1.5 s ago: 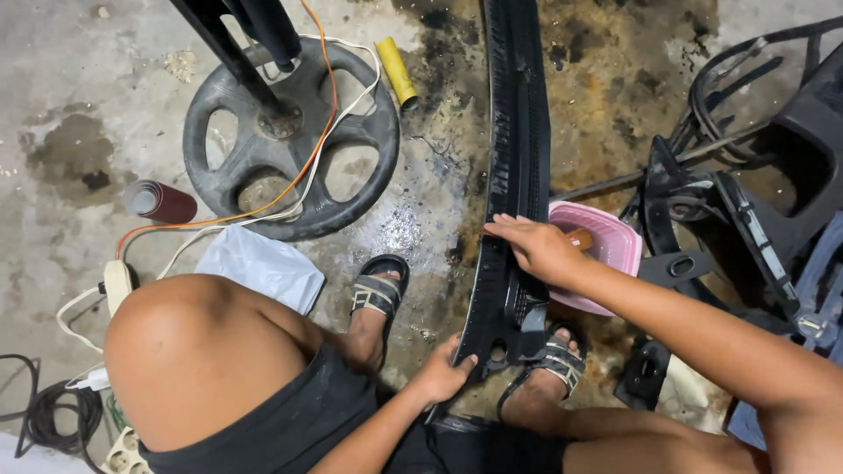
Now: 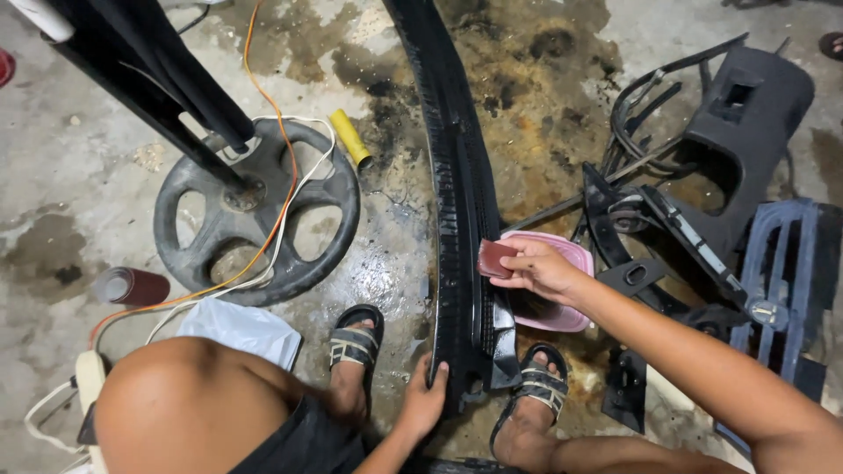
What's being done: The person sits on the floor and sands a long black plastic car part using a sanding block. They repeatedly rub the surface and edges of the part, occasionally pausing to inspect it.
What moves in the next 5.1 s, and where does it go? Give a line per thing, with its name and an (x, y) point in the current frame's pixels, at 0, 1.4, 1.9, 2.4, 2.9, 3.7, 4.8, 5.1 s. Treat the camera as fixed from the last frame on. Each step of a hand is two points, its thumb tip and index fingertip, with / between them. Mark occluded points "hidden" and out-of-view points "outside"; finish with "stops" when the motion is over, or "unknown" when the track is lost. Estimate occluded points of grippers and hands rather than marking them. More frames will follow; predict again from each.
long black plastic car cowl panel: (461, 178) (445, 184) (451, 181) (457, 180) (458, 184) (458, 186) (467, 184) (469, 181)
small reddish sanding block: (497, 259) (512, 288) (500, 310) (489, 330) (478, 350) (453, 295) (453, 281) (456, 325)
left hand: (443, 363)/(440, 353) (428, 293)/(433, 301) (425, 284)/(452, 304) (416, 289)/(463, 315) (438, 349)/(462, 325) (461, 396)/(467, 375) (467, 396)/(482, 372) (464, 395)/(479, 369)
right hand: (500, 262)/(487, 249) (518, 298)/(503, 278) (454, 405)/(434, 359) (471, 397)/(450, 351) (487, 361)/(472, 338) (451, 293)/(462, 292) (452, 280)/(470, 288) (454, 317)/(470, 328)

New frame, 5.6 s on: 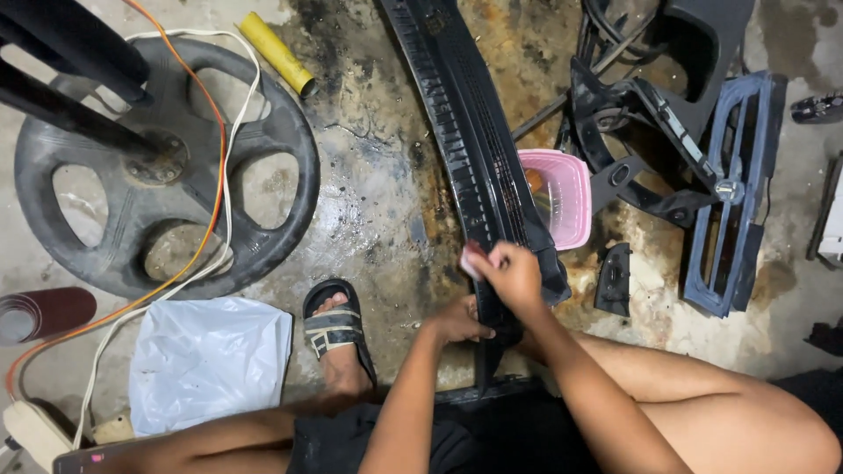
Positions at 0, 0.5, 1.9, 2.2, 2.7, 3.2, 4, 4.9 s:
long black plastic car cowl panel: (457, 100) (462, 100) (460, 98) (458, 98) (460, 96) (464, 101) (472, 102) (475, 96)
small reddish sanding block: (474, 259) (468, 254) (458, 187) (469, 232) (465, 213) (457, 203) (478, 282) (499, 316)
right hand: (470, 255)/(493, 265) (461, 247)/(486, 254) (454, 191)/(477, 192) (465, 230)/(487, 230) (457, 213)/(483, 215) (455, 206)/(480, 210) (473, 277)/(498, 277) (497, 319)/(519, 316)

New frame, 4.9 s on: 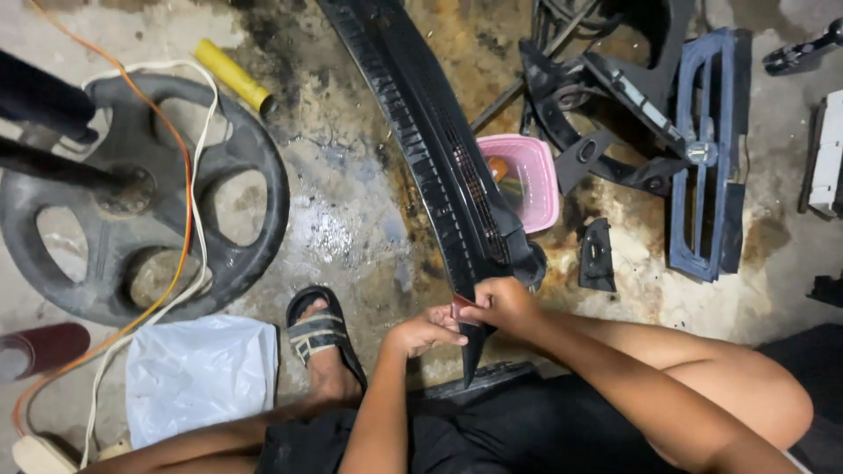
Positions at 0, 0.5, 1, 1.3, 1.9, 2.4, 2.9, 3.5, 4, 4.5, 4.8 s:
long black plastic car cowl panel: (415, 95) (416, 98) (410, 97) (415, 105) (413, 97) (395, 73) (392, 75) (383, 76) (381, 70) (372, 63) (389, 78)
small reddish sanding block: (462, 308) (535, 237) (539, 237) (544, 233) (549, 207) (503, 195) (497, 231) (455, 251) hidden hidden hidden
left hand: (466, 341)/(469, 312) (450, 249)/(444, 251) (447, 264)/(442, 253) (452, 274)/(443, 257) (456, 266)/(443, 248) (451, 251)/(450, 242) (442, 236)/(450, 238) (437, 236)/(447, 233) (435, 236)/(451, 235) (433, 236)/(460, 243) (417, 236)/(461, 232)
right hand: (461, 311)/(482, 305) (533, 230)/(547, 244) (538, 230)/(550, 243) (540, 224)/(547, 235) (540, 204)/(544, 196) (496, 206)/(499, 200) (503, 235)/(498, 226) (469, 272)/(448, 251) stops

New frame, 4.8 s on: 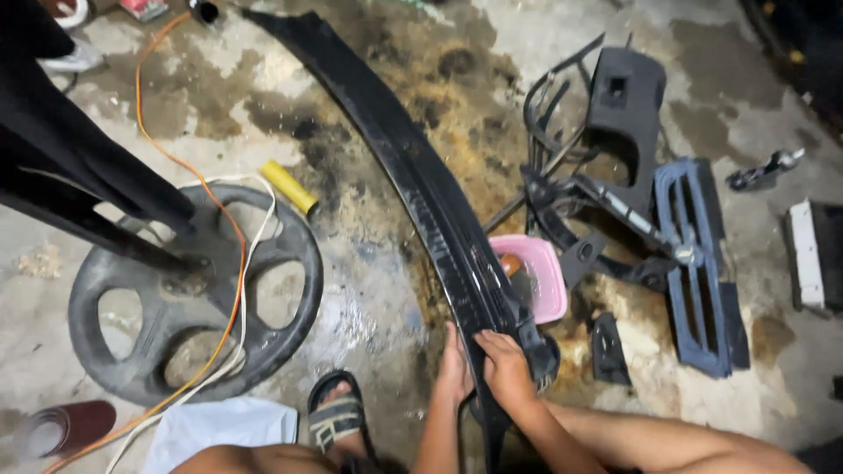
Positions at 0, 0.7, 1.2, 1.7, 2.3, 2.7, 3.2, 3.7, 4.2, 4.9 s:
left hand: (449, 319)/(486, 317) (436, 327)/(475, 332) (437, 323)/(479, 329) (460, 317)/(486, 322) (487, 330)/(481, 331) (479, 335)/(478, 335) (472, 320)/(470, 336) (463, 317)/(476, 322) stops
right hand: (492, 349)/(474, 336) (485, 355)/(467, 344) (479, 351)/(461, 343) (514, 333)/(505, 320) (516, 341)/(510, 326) (506, 342)/(494, 330) (495, 352)/(481, 336) stops

